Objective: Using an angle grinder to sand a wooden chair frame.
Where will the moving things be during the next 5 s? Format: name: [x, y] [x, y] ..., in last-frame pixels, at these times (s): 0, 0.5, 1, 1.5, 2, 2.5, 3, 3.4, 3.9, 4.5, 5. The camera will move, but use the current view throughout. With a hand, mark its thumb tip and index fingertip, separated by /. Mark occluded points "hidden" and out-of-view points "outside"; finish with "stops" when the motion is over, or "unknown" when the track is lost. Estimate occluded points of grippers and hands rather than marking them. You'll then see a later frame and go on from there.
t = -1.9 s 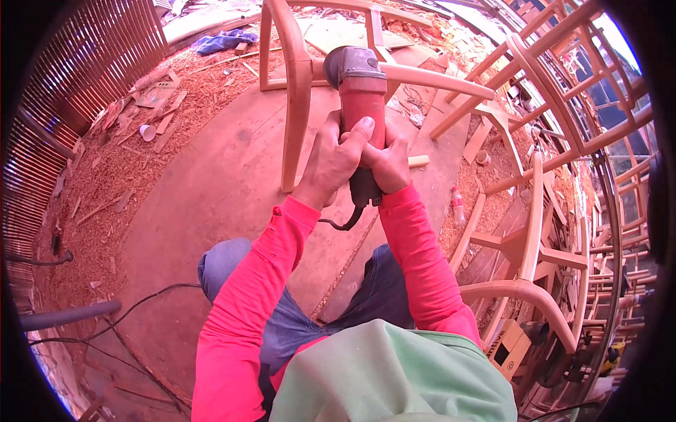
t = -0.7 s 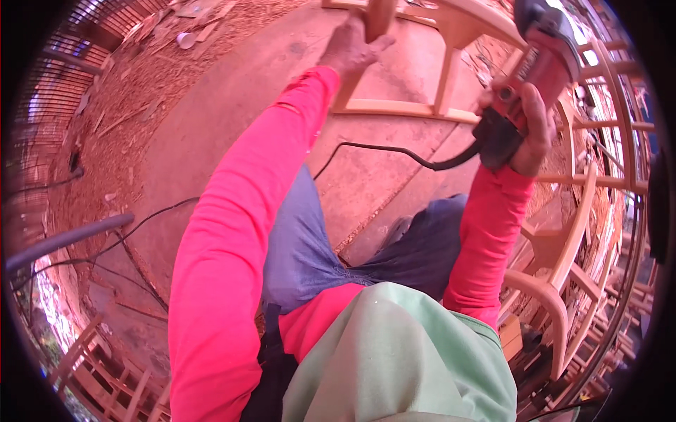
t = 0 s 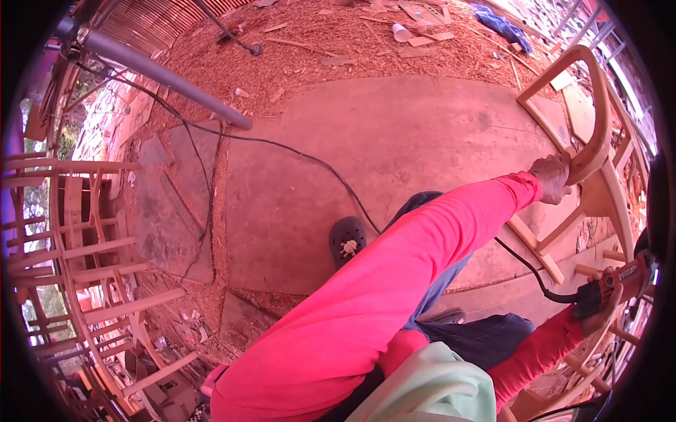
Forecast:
red angle grinder: [623, 283] [626, 261] [612, 263] [623, 214] [636, 253] [629, 296] [642, 270] [629, 306] [630, 304] [631, 302] [623, 305]
left hand: [566, 194]/[560, 163] [576, 193]/[581, 162] [563, 275]/[596, 258] [542, 170]/[554, 157] [482, 212]/[484, 197] [462, 230]/[462, 216] [469, 269]/[469, 260] [477, 281]/[476, 273] [481, 287]/[479, 281] [488, 283]/[484, 280] [541, 306]/[537, 303]
right hand: [618, 288]/[616, 269] [619, 272]/[616, 259] [614, 248]/[614, 246] [613, 212]/[615, 214] [616, 248]/[611, 247] [618, 293]/[613, 290] [623, 272]/[618, 267] [610, 316]/[609, 300] [616, 315]/[610, 308] [613, 307]/[614, 300] [622, 299]/[621, 293]

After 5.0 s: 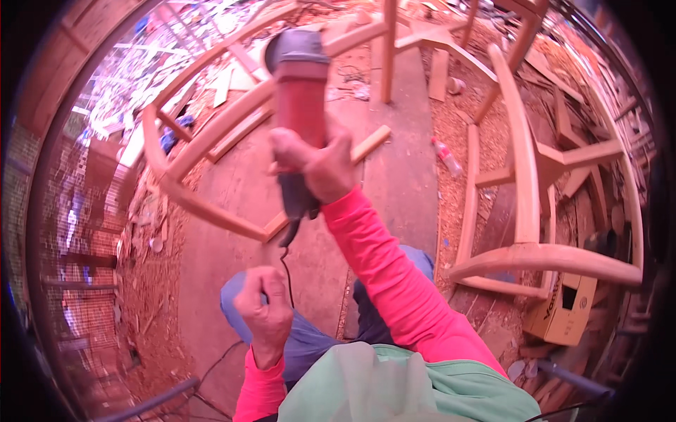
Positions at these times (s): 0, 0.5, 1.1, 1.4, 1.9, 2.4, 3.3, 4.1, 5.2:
red angle grinder: [301, 111] [263, 122] [213, 174] [210, 178] [206, 184] [206, 178] [192, 166] [194, 150] [220, 99]
left hand: [281, 270]/[282, 270] [289, 205]/[257, 181] [206, 195]/[227, 184] [202, 191]/[216, 176] [200, 193]/[211, 178] [201, 189]/[209, 173] [232, 236]/[185, 212] unknown
right hand: [276, 131]/[285, 121] [256, 145]/[259, 145] [214, 197]/[222, 180] [214, 202]/[220, 183] [206, 209]/[214, 189] [212, 203]/[217, 190] [194, 182]/[201, 177] [189, 176]/[197, 177] [224, 118]/[218, 126]

